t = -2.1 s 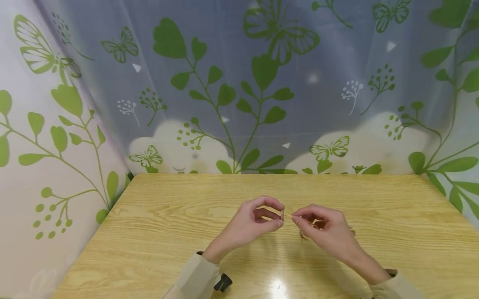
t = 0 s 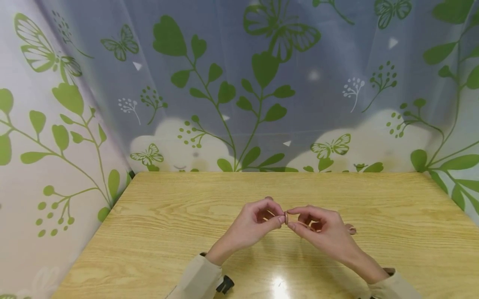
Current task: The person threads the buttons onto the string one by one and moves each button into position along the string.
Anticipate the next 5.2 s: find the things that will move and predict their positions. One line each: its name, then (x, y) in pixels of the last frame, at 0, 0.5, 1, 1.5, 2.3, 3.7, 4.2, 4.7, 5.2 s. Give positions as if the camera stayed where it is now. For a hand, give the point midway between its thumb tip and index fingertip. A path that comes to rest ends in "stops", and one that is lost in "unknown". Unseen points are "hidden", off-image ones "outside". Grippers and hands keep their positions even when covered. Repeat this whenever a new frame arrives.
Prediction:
small brown button: (286, 218) (286, 219) (289, 219) (287, 218) (288, 218) (288, 222) (289, 226) (291, 229) (294, 230)
thin yellow string: (299, 223) (298, 223) (296, 224) (294, 222) (283, 217) (282, 218) stops
left hand: (283, 215) (283, 216) (279, 215) (273, 213) (266, 207) (257, 199) (253, 198) (250, 196) (248, 195)
right hand: (287, 215) (286, 215) (287, 217) (285, 215) (285, 216) (285, 219) (287, 222) (289, 226) (292, 228)

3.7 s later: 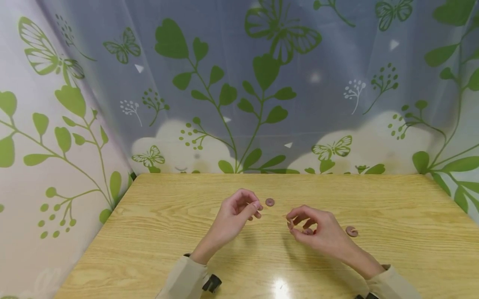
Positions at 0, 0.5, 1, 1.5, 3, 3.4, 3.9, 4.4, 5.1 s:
small brown button: (290, 224) (290, 228) (293, 231) (295, 232) (299, 235) stops
left hand: (258, 201) (254, 199) (251, 198) (249, 197) (246, 195) (248, 197) (256, 202) (263, 206) (269, 209)
right hand: (286, 221) (288, 224) (290, 228) (293, 230) (295, 231) (295, 231) (294, 222) (285, 216) (276, 216)

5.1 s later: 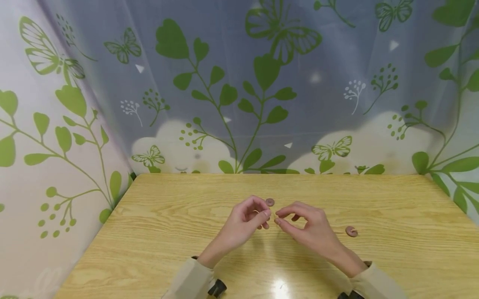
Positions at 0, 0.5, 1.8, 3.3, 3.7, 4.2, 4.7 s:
thin yellow string: (279, 223) (281, 218) (292, 219) (309, 220) stops
left hand: (269, 209) (268, 209) (272, 210) (268, 196) (270, 198) stops
right hand: (276, 216) (276, 213) (280, 213) (291, 210) stops

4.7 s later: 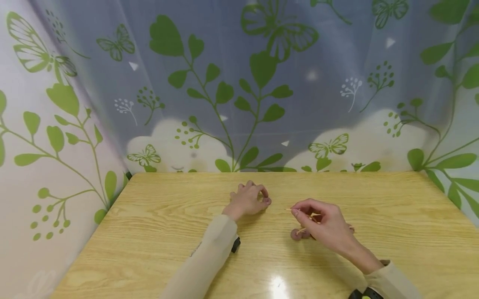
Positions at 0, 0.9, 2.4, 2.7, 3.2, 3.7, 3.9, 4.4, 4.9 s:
small brown button: (267, 201) (262, 202) (258, 205) (258, 207) (258, 208) (257, 205) (259, 206) (264, 210) (270, 212)
left hand: (267, 198) (261, 202) (262, 202) (262, 205) (261, 205) (259, 202) (260, 204) (265, 207) (270, 210)

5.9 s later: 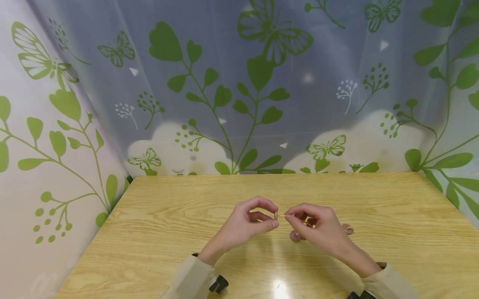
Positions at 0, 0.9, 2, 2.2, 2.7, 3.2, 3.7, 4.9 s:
thin yellow string: (305, 223) (303, 224) (302, 224) (302, 224) (295, 225) (292, 225) (289, 225) (276, 220)
left hand: (275, 214) (276, 214) (275, 215) (275, 216) (276, 217) (273, 217) (270, 217) (259, 212)

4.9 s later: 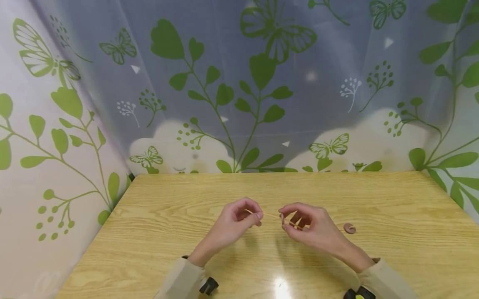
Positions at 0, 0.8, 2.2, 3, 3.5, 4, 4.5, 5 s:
small brown button: (283, 219) (282, 220) (286, 227) (288, 231) stops
left hand: (261, 211) (253, 205) (246, 202) stops
right hand: (280, 217) (279, 217) (282, 224) (285, 228) (288, 229) (287, 230) (287, 227) (297, 224)

